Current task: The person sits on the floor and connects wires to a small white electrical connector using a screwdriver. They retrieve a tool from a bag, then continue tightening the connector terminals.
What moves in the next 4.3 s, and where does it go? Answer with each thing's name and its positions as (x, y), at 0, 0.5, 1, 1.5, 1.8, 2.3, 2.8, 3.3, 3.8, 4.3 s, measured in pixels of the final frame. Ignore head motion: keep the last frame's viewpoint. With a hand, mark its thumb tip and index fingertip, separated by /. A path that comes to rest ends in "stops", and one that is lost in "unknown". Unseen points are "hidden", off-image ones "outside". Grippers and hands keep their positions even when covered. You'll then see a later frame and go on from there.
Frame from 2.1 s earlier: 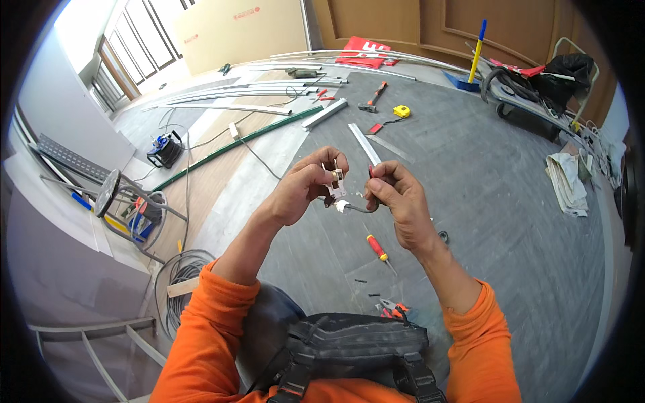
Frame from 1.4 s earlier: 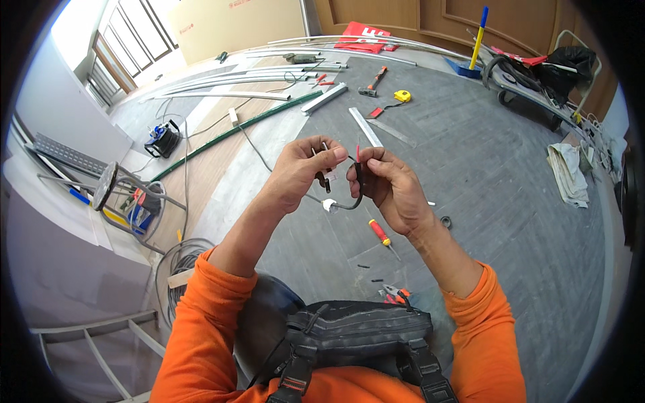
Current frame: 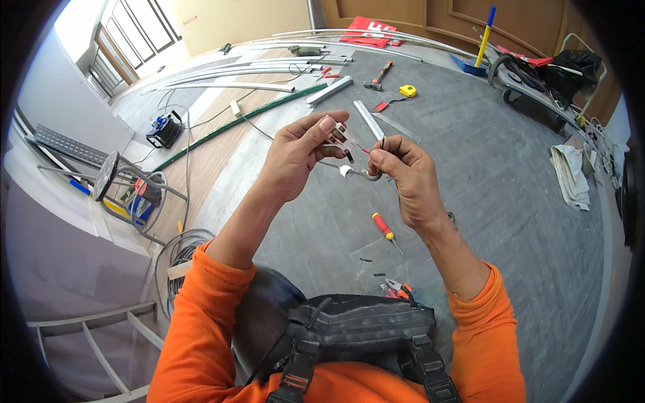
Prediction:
white plug connector insert: (338, 135) (353, 136) (354, 142) (350, 153) (349, 156) (353, 159) (353, 161) (354, 158) (356, 154) (357, 146)
grey electrical cable with stripped wires: (369, 177) (367, 185) (372, 181) (373, 175) (279, 133) (279, 132) (283, 132) (382, 190) (381, 179) (366, 185)
small black cable clamp: (349, 155) (366, 148) (364, 154) (356, 171) (356, 176) (360, 179) (360, 180) (359, 175) (363, 169) (363, 150)
left hand: (326, 119)/(343, 112) (338, 136)/(356, 125) (350, 145)/(355, 131) (336, 156)/(352, 138) (335, 161)/(351, 142) (340, 164)/(352, 146) (342, 164)/(353, 146) (342, 157)/(355, 143) (342, 156)/(353, 136) (355, 162)/(358, 135)
right hand: (373, 151)/(370, 153) (372, 151)/(371, 153) (381, 145)/(379, 148) (372, 160)/(374, 158) (364, 171)/(369, 168) (368, 170)/(374, 172) (369, 169)/(375, 171) (370, 161)/(374, 164) (379, 152)/(380, 154) (371, 150)/(375, 155)

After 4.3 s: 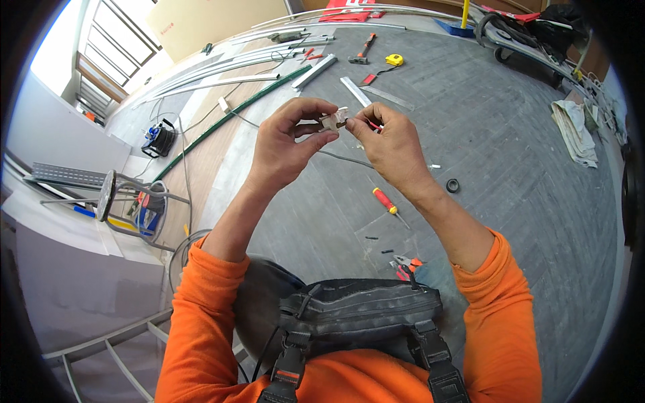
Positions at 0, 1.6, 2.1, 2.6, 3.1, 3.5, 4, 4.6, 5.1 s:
white plug connector insert: (334, 121) (332, 238) (332, 239) (331, 241) (332, 244) stops
grey electrical cable with stripped wires: (351, 160) (363, 178) stops
left hand: (334, 138)/(333, 109) (327, 230)/(333, 233) (327, 229)/(332, 237) (328, 232)/(331, 243) (329, 233)/(331, 245) stops
right hand: (350, 123)/(356, 127) (335, 237)/(343, 237) (337, 240)/(340, 237) (337, 242)/(341, 240) (337, 245)/(337, 240) stops

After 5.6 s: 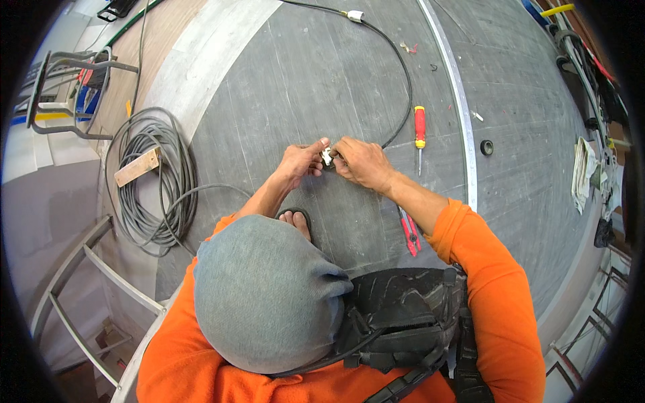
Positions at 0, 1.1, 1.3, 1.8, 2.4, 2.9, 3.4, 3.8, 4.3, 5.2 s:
white plug connector insert: (326, 155) (318, 142) (309, 136) (299, 143) (317, 139) (323, 128) (328, 127) (327, 130) stops
grey electrical cable with stripped wires: (410, 89) (414, 91) (410, 87) (401, 74) (397, 73) (395, 72) (400, 83) (398, 85) stops
left hand: (326, 139)/(323, 155) (309, 129)/(317, 134) (297, 127)/(314, 130) (300, 124)/(309, 125) (321, 114)/(325, 118) (308, 112)/(327, 107) (313, 113)/(327, 108) (314, 115)/(330, 112) (314, 116)/(330, 113) (313, 115)/(330, 117)
right hand: (337, 162)/(339, 155) (339, 164)/(343, 156) (335, 161)/(342, 153) (329, 135)/(337, 118) (333, 118)/(336, 118) (337, 120)/(342, 127) (340, 131)/(345, 136) stops

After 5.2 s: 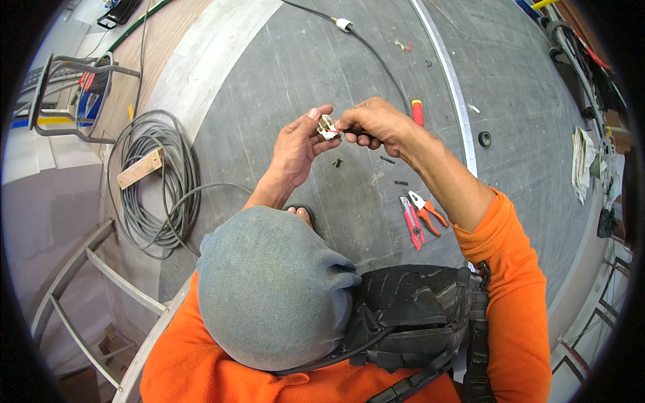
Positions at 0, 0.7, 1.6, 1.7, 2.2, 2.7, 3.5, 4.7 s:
white plug connector insert: (326, 127) (316, 128) (343, 122) (342, 126) (360, 135) (383, 178) (381, 177) (377, 178)
grey electrical cable with stripped wires: (395, 79) (398, 78) (423, 105) stops
red and yellow screwdriver: (417, 112) (417, 112) (417, 112) (417, 112) (463, 116) (495, 135) (512, 158) (487, 149)
left hand: (314, 109)/(331, 112) (308, 112)/(324, 120) (342, 116)/(348, 114) (351, 126)/(352, 117) (370, 154)/(370, 132) (382, 195)/(388, 175) (382, 193)/(387, 176) (378, 195)/(382, 177)
right hand: (339, 123)/(342, 131) (344, 162)/(350, 158) (430, 182)/(432, 178) (431, 172)/(432, 168) (415, 112)/(425, 101) (460, 110)/(470, 81) (444, 123)/(452, 95) (442, 111)/(438, 91)

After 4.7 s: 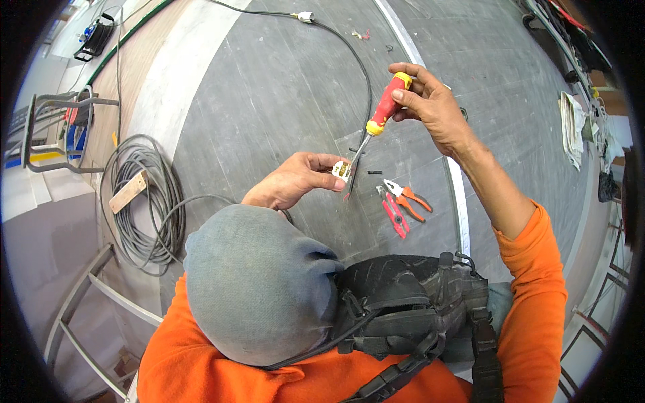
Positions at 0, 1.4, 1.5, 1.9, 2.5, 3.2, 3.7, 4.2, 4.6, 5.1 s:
white plug connector insert: (342, 170) (339, 166) (339, 167) (339, 167) (336, 170) (341, 177) (294, 169) (282, 168) (263, 156) (267, 154)
red and yellow screwdriver: (384, 110) (393, 113) (394, 113) (390, 117) (385, 123) (389, 126) (359, 171) (353, 192) (343, 180) (347, 181)
left hand: (343, 187)/(348, 169) (339, 182)/(347, 162) (338, 183)/(347, 161) (338, 185)/(347, 163) (335, 188)/(341, 167) (340, 192)/(347, 173) (283, 157)/(304, 165) (260, 158)/(290, 170) (229, 163)/(275, 152) (233, 158)/(276, 151)
right hand: (393, 90)/(390, 72) (413, 93)/(399, 83) (414, 93)/(400, 84) (404, 96)/(399, 91) (390, 105)/(394, 103) (392, 111)/(394, 108) (375, 181)/(367, 172) (353, 186)/(344, 201) (343, 188)/(334, 187) (346, 176)/(329, 180)

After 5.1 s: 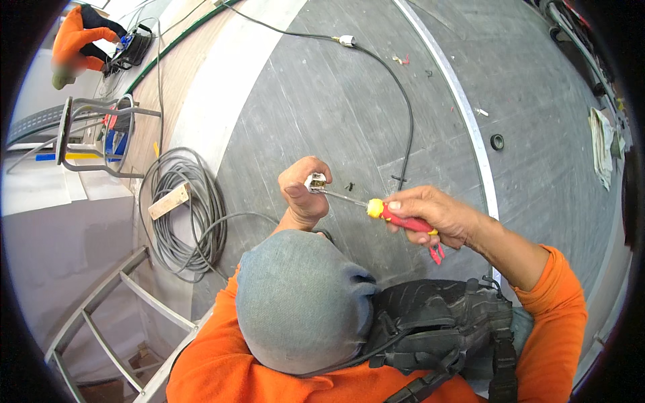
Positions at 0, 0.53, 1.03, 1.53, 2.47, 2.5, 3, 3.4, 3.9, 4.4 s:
white plug connector insert: (315, 182) (313, 176) (316, 180) (320, 184) (325, 189) (325, 190) (332, 185) (334, 179) (340, 181) (341, 183)
red and yellow screwdriver: (391, 214) (385, 198) (397, 192) (391, 196) (392, 203) (392, 202) (396, 197) (398, 186) (396, 182) (403, 184)
left hand: (284, 187)/(323, 178) (284, 175)/(324, 175) (290, 177)/(328, 178) (296, 177)/(331, 182) (304, 179)/(334, 187) (304, 178)/(334, 187) (317, 179)/(337, 183) (317, 174)/(339, 174) (322, 174)/(343, 175) (323, 173)/(345, 178)
right hand: (390, 208)/(373, 210) (386, 209)/(386, 190) (398, 200)/(397, 192) (391, 202)/(391, 195) (394, 207)/(391, 210) (393, 208)/(391, 207) (392, 210)/(395, 193) (389, 198)/(398, 182) (391, 196)/(393, 176) (392, 194)/(388, 174)

